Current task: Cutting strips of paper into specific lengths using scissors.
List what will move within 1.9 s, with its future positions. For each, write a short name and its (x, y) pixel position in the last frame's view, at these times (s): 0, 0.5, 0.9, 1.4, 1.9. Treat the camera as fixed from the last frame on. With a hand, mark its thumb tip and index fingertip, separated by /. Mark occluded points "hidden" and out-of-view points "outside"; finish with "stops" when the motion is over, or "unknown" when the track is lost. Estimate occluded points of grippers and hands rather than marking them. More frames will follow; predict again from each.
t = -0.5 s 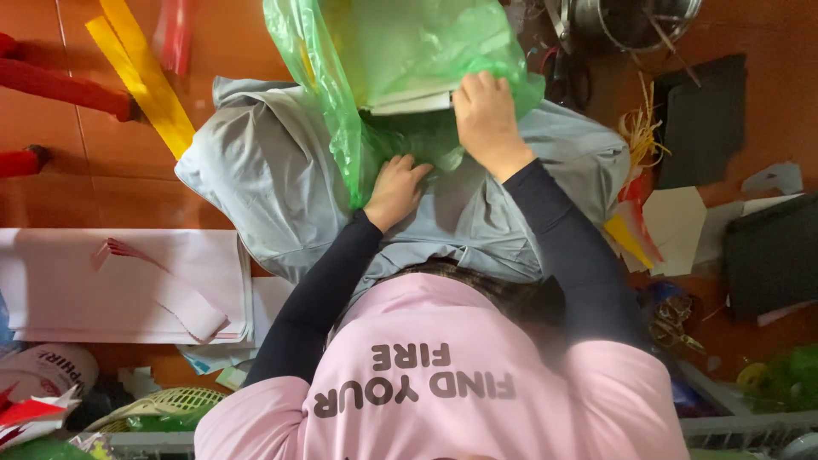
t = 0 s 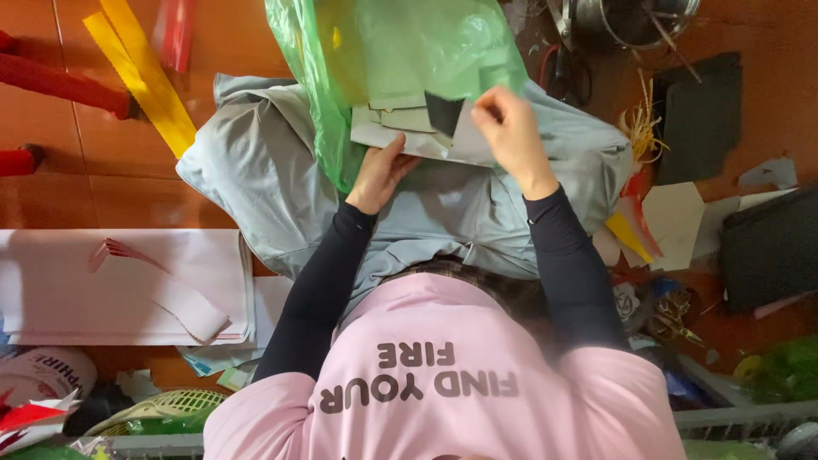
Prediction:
folded white paper sheets: (415, 134) (380, 141) (374, 156) (304, 119) (476, 22)
small grey card piece: hidden hidden (426, 135) (470, 180) (470, 180)
left hand: (398, 136)/(411, 130) (387, 162)/(390, 153) (361, 198)/(361, 186) (314, 180)/(313, 184) (382, 122)/(322, 68)
right hand: (475, 112)/(479, 112) (411, 132)/(402, 125) (418, 92)/(406, 86) (446, 118)/(446, 92) (508, 24)/(493, 15)

